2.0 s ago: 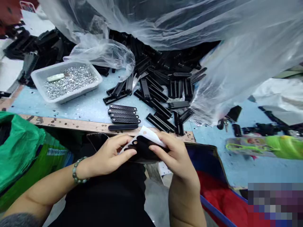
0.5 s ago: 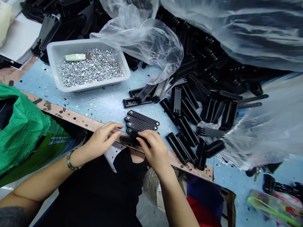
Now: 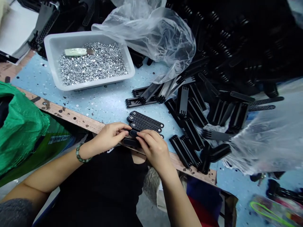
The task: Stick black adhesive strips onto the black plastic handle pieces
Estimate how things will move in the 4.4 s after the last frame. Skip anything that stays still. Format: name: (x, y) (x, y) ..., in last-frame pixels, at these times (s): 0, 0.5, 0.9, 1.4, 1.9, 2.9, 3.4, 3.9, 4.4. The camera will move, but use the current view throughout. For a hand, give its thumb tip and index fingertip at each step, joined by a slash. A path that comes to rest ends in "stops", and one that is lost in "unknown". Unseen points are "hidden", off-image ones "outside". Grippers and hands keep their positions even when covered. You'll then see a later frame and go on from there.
white backing sheet with black strips: (110, 150) (110, 150) hidden hidden hidden (98, 164) (121, 192) (110, 168) (122, 172)
black adhesive strip: (139, 135) (140, 136) (139, 136) (145, 137) stops
left hand: (129, 132)/(132, 130) (131, 134)/(134, 131) (134, 134)/(134, 131) (138, 134)/(138, 133) (138, 135)/(138, 133) (87, 159)/(102, 136) (110, 206)/(116, 183) (118, 191)/(116, 185) (113, 190)/(126, 168)
right hand: (140, 138)/(137, 135) (140, 138)/(135, 134) (138, 138)/(135, 133) (157, 139)/(154, 139) (156, 139)/(156, 141) (111, 173)/(104, 175) (152, 211)/(158, 218) (129, 192)/(123, 190) (173, 150)/(171, 144)

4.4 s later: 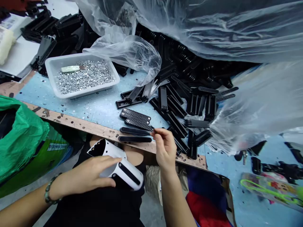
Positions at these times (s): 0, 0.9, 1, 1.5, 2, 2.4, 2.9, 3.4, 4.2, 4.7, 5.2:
white backing sheet with black strips: (119, 164) (115, 162) (115, 162) (115, 162) (115, 162) (115, 162) (116, 156) (117, 147) (117, 155) stops
black adhesive strip: (157, 131) (133, 122) (133, 122) (133, 122) (138, 123) (138, 124) (139, 123) (139, 123) hidden hidden hidden
black adhesive strip: hidden (123, 159) (123, 159) (123, 159) (123, 159) (123, 159) (123, 159) (123, 147) (140, 116) (128, 112) (129, 113)
left hand: (112, 178)/(122, 158) (130, 121)/(132, 120) (130, 122)/(132, 120) (129, 122)/(131, 121) (131, 121)/(129, 121) (131, 121)/(130, 121) (104, 175)/(104, 175) (115, 155)/(112, 161) (115, 114)/(117, 110) (122, 112)/(126, 109) (124, 110)/(127, 109)
right hand: (156, 134)/(154, 130) (135, 123)/(132, 121) (135, 123)/(132, 121) (135, 123)/(132, 121) (147, 126)/(148, 126) (145, 126)/(153, 126) (121, 177)/(118, 171) (118, 161)/(118, 147) (138, 116)/(135, 111) (127, 112)/(125, 111) (126, 114)/(130, 110)

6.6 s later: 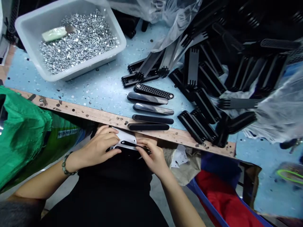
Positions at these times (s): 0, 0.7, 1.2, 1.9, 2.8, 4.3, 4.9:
white backing sheet with black strips: (124, 140) (129, 139) (132, 141) (133, 148) stops
black plastic handle piece: (154, 91) (154, 91) (154, 91) (148, 90) (148, 92) (155, 94) (157, 93)
black adhesive strip: (129, 144) (132, 143) (138, 135) (146, 88) (145, 90) (155, 93) (157, 93)
left hand: (118, 152)/(116, 147) (126, 150)/(115, 155) (124, 149)/(131, 145) (136, 87)/(140, 80) (139, 92)/(144, 87) (147, 90)/(146, 91) (149, 89)/(145, 89)
right hand: (137, 147)/(136, 142) (133, 155)/(130, 147) (157, 145)/(151, 139) (147, 90)/(147, 87) (145, 92)/(142, 89) (167, 89)/(171, 93) (178, 86)/(169, 90)

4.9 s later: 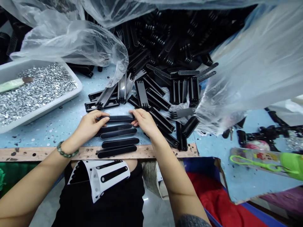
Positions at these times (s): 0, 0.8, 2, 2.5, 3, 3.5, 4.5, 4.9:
white backing sheet with black strips: (107, 177) (107, 177) (107, 177) (101, 178) (95, 175) (86, 197) stops
black plastic handle piece: (117, 151) (122, 150) (125, 152) (106, 142) (106, 151) (106, 151) (112, 148) (112, 148)
black plastic handle piece: (120, 143) (125, 142) (126, 143) (105, 138) (110, 147) stops
black plastic handle piece: (119, 133) (125, 134) (128, 128) (108, 129) (117, 129) stops
black plastic handle piece: (115, 128) (120, 127) (129, 119) (110, 122) (121, 124) stops
black plastic handle piece: (119, 119) (118, 118) (130, 114) (110, 119) (115, 119) stops
black adhesive strip: hidden hidden hidden hidden hidden (102, 147) (112, 146) (113, 147)
left hand: (110, 117)/(109, 116) (125, 156)/(126, 129) (131, 164)/(120, 118) (79, 195)/(77, 176) (97, 180)/(101, 177) (87, 156)/(92, 146) (104, 148)/(104, 144) (105, 148)/(103, 147)
right hand: (134, 110)/(130, 113) (136, 134)/(130, 130) (122, 167)/(129, 115) (102, 150)/(105, 117) (104, 175)/(95, 169) (104, 151)/(101, 146) (122, 146)/(120, 146) (123, 145)/(121, 146)

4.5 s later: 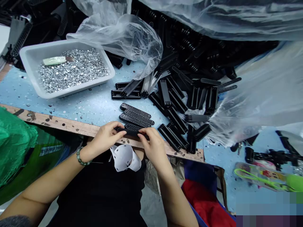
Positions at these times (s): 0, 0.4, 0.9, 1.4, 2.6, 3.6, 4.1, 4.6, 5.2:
white backing sheet with black strips: (125, 158) (125, 158) (133, 156) (121, 158) (122, 158) (122, 158) (118, 156) (118, 156) (118, 176)
black adhesive strip: hidden hidden hidden (127, 149) (132, 126) (136, 127) (132, 125) stops
black adhesive strip: hidden hidden hidden hidden hidden hidden hidden (125, 153) (164, 131)
left hand: (125, 132)/(124, 129) (127, 132)/(123, 132) (130, 166)/(126, 162) (120, 159)/(117, 163) (128, 124)/(132, 123) (131, 125)/(130, 124) (120, 168)/(112, 168) (114, 164)/(112, 165) (123, 169)/(129, 156)
right hand: (142, 134)/(140, 133) (143, 133)/(140, 134) (148, 147)/(147, 147) (132, 155)/(127, 150) (134, 128)/(133, 124) (143, 129)/(153, 128) (127, 176)/(124, 167) (127, 161)/(129, 150) (162, 133)/(165, 126)

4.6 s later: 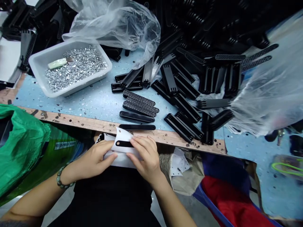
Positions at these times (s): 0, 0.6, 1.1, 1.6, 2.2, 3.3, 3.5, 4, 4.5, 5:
white backing sheet with black strips: (123, 149) (124, 168) (123, 162) stops
black adhesive strip: (137, 116) (137, 116) (137, 116) (137, 116) (137, 116) (137, 118) (137, 120) (137, 122) (137, 121) (149, 124)
black adhesive strip: (126, 144) (167, 119) (132, 105) (132, 105) (137, 107) hidden hidden hidden hidden hidden
left hand: (116, 154)/(115, 156) (123, 157)/(131, 147) (125, 105)/(128, 101) (126, 104)/(128, 104) (127, 106)/(130, 105) (125, 118)/(124, 114) (126, 120)/(125, 118) (125, 124)/(124, 122) (126, 124)/(129, 118) (124, 122)/(128, 115)
right hand: (129, 152)/(130, 140) (165, 120)/(167, 113) (132, 106)/(130, 103) (130, 106)/(129, 104) (145, 110)/(144, 108) (157, 122)/(156, 121) (158, 122)/(156, 121) (156, 121)/(155, 120) (150, 119)/(154, 119) (168, 124)/(167, 121)

